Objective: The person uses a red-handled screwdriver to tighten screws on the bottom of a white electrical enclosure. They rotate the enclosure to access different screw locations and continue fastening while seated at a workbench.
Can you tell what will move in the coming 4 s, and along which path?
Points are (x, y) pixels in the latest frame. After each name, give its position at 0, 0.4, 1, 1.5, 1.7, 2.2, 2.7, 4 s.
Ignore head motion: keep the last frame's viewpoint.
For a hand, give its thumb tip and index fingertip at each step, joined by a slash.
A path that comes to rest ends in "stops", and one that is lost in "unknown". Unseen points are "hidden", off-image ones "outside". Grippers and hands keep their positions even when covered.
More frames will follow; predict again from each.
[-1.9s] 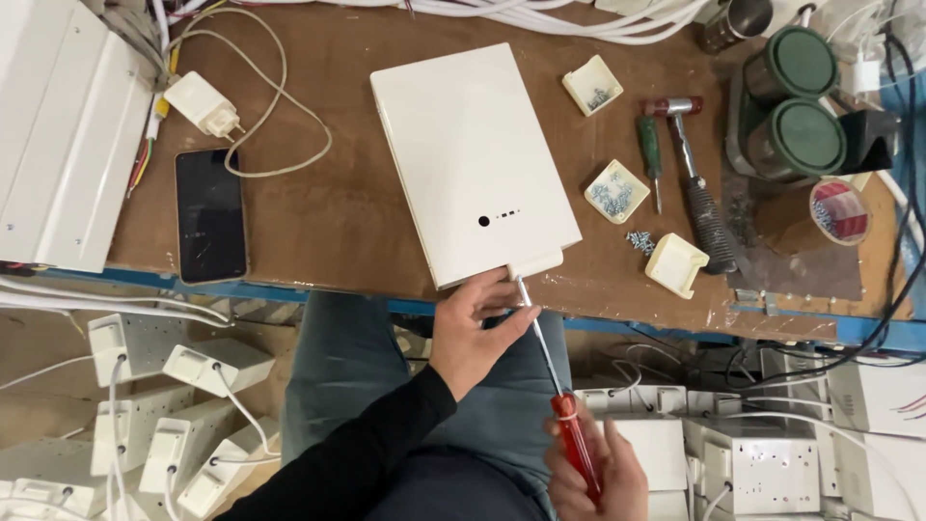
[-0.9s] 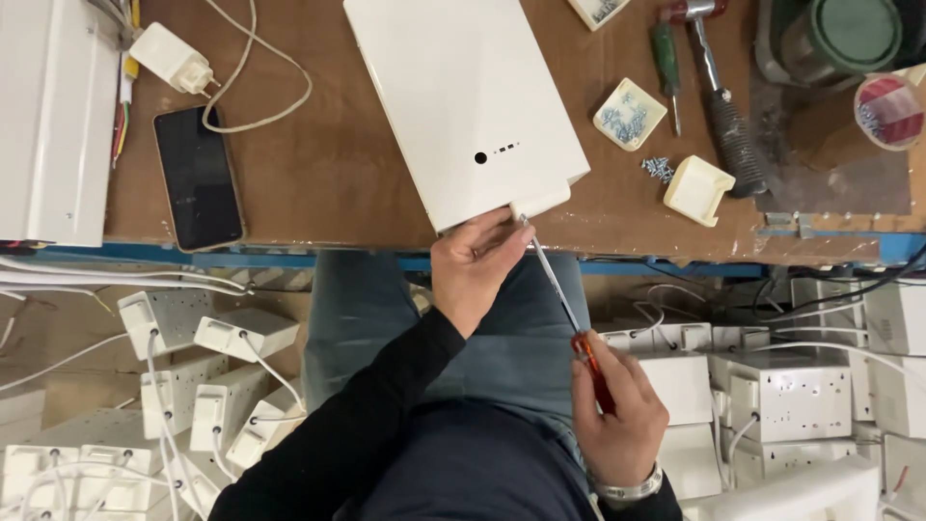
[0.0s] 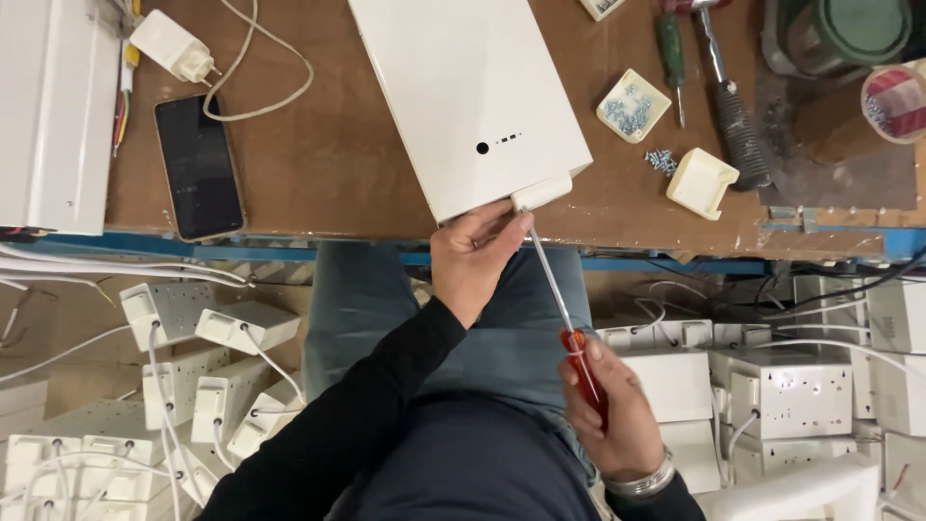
right hand: (602, 348)/(568, 342) (604, 351)/(586, 330) (611, 350)/(591, 322) (602, 353)/(590, 328) (597, 353)/(572, 330) (585, 349)/(576, 330) (578, 347)/(571, 332) (581, 351)/(574, 338)

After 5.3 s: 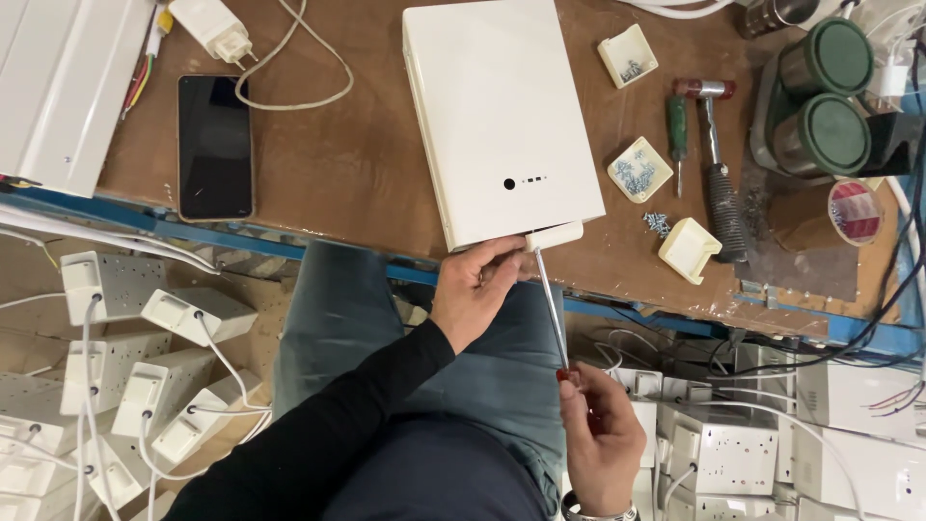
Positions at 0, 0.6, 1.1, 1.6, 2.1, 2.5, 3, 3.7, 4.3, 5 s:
right hand: (572, 385)/(575, 366) (577, 389)/(567, 376) (590, 384)/(553, 378) (580, 384)/(560, 380) (582, 377)/(556, 371) (582, 388)/(558, 383) (587, 395)/(577, 369) (592, 377)/(552, 377) (577, 376)/(541, 377) (574, 374)/(551, 366)

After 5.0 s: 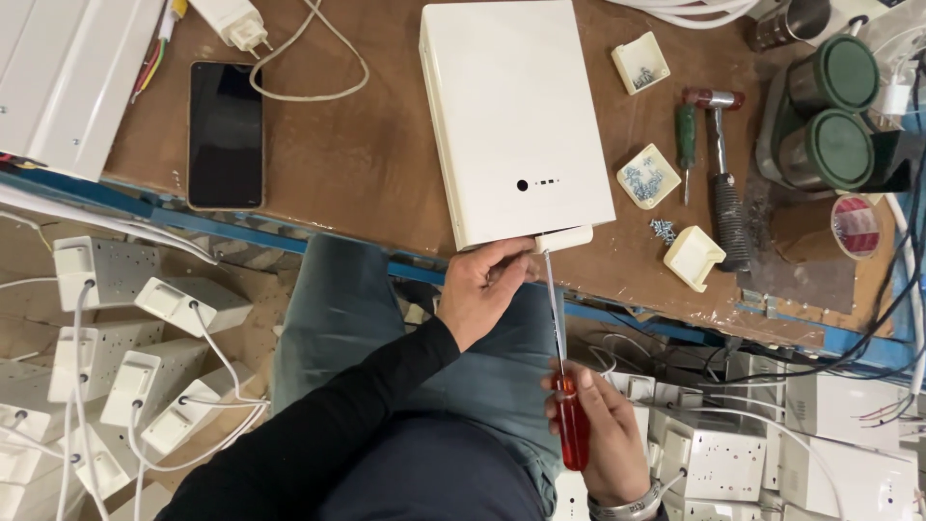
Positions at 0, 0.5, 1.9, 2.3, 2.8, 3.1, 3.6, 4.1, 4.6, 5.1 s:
red-handled screwdriver: (561, 369) (559, 367) (564, 374) (561, 367) (559, 364) (566, 366) (560, 367) (562, 382) (540, 405) (550, 374)
white electrical enclosure: (517, 123) (516, 124) (512, 123) (512, 124) (508, 126) (507, 127) (505, 129) (507, 134) (544, 150) (544, 150)
left hand: (523, 262)/(532, 245) (523, 263)/(533, 247) (523, 268)/(532, 250) (526, 275)/(530, 242) (525, 283)/(531, 250) (523, 282)/(531, 251) (523, 281)/(531, 254) (523, 281)/(529, 256) (529, 302)/(541, 299) (394, 333)/(389, 328)
right hand: (578, 378)/(554, 368) (550, 379)/(541, 354) (567, 368)/(544, 353) (563, 355)/(540, 338) (556, 351)/(549, 347) (568, 316)/(548, 314) (554, 296)/(539, 297) (551, 314)/(551, 324) (533, 346)/(531, 355) (563, 372)/(538, 378)

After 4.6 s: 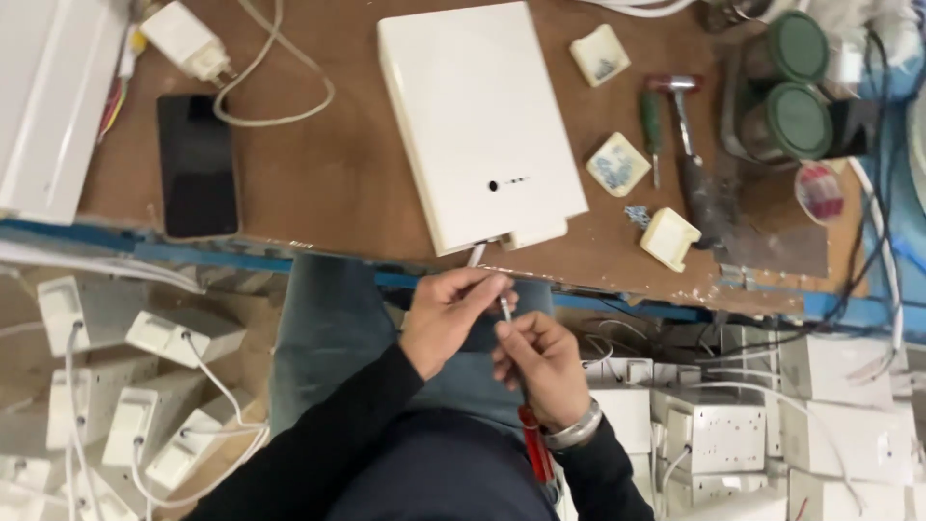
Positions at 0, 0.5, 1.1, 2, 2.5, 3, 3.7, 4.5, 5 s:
red-handled screwdriver: (521, 385) (529, 355) (637, 278) (629, 233) (618, 225) (618, 279) (454, 356) (469, 349) (543, 369)
white electrical enclosure: (480, 127) (480, 127) (480, 127) (480, 127) (480, 127) (480, 127) (480, 127) (480, 127) (461, 120)
left hand: (498, 285)/(511, 282) (371, 330)/(367, 326) (380, 347)/(360, 318) (437, 373)/(431, 342) (444, 379)/(438, 350) (485, 352)/(490, 326) (360, 246)/(381, 250) (364, 238)/(384, 241) (491, 281)/(487, 234)
right hand: (509, 329)/(509, 338) (541, 352)/(518, 360) (620, 267)/(631, 257) (604, 230)/(621, 231) (608, 226)/(622, 233) (575, 294)/(576, 286) (468, 413)/(464, 374) (480, 387)/(492, 352) (560, 401)/(538, 392)

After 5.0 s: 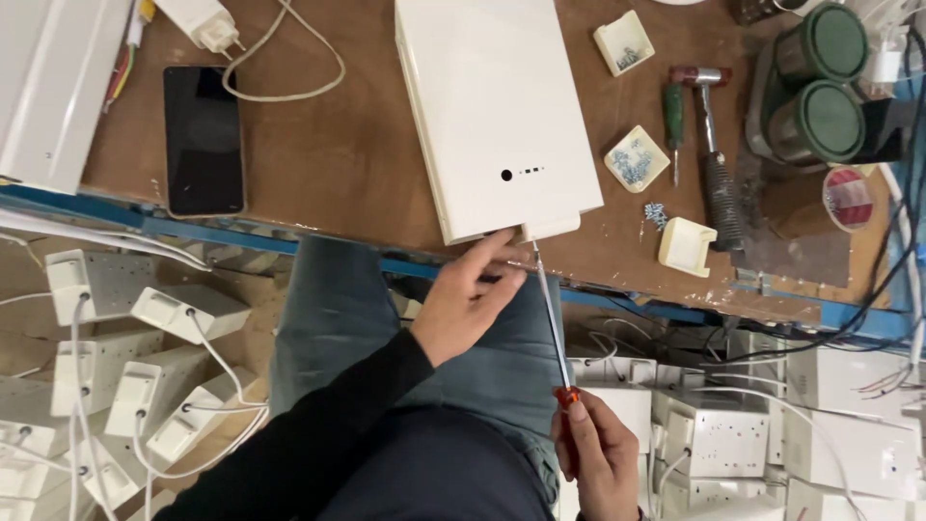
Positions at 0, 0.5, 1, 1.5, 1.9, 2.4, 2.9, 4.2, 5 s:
red-handled screwdriver: (561, 372) (563, 374) (561, 370) (545, 364) (544, 366) (561, 365) (549, 369) (552, 369) (555, 359)
left hand: (515, 281)/(512, 232) (519, 276)/(519, 237) (516, 279)/(517, 240) (513, 280)/(515, 236) (515, 288)/(520, 233) (516, 288)/(519, 237) (513, 291)/(521, 237) (544, 291)/(557, 299) (540, 282)/(552, 290)
right hand: (578, 406)/(555, 395) (582, 404)/(559, 393) (570, 400)/(558, 388) (563, 388)/(537, 385) (557, 388)/(528, 378) (564, 386)/(555, 380) (548, 393)/(539, 383) (568, 406)/(542, 408) (554, 407)/(558, 393)

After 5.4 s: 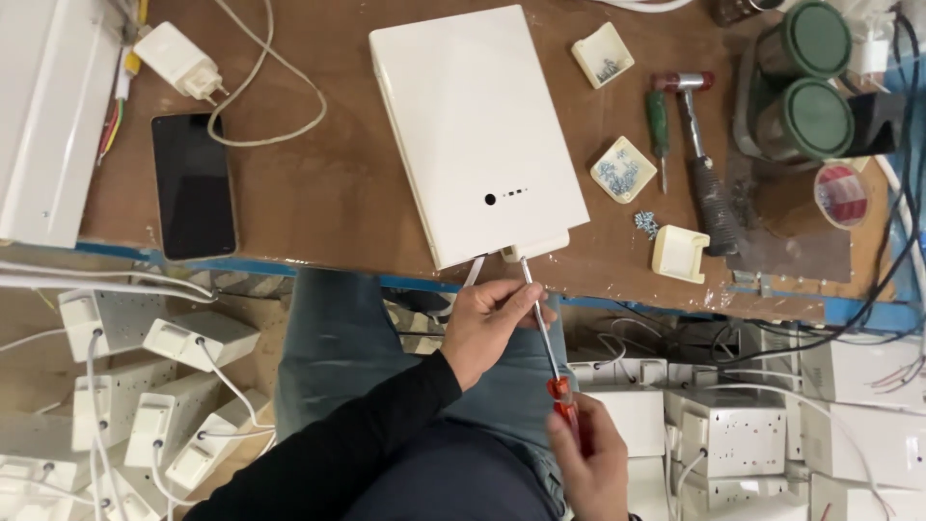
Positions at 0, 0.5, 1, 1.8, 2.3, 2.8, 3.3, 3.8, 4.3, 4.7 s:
left hand: (532, 293)/(544, 300) (532, 288)/(545, 297) (535, 287)/(545, 297) (527, 278)/(539, 288) (525, 277)/(538, 286) (524, 277)/(538, 284) (528, 280)/(540, 290) (524, 279)/(535, 287) (544, 94)/(523, 83) (512, 45)/(464, 15)
right hand: (567, 410)/(544, 405) (570, 412)/(540, 414) (579, 411)/(546, 414) (548, 420)/(543, 413) (575, 408)/(537, 406) (553, 421)/(545, 406) (567, 411)/(537, 412) (546, 412)/(546, 401) (553, 397)/(578, 366) (553, 396)/(561, 370)

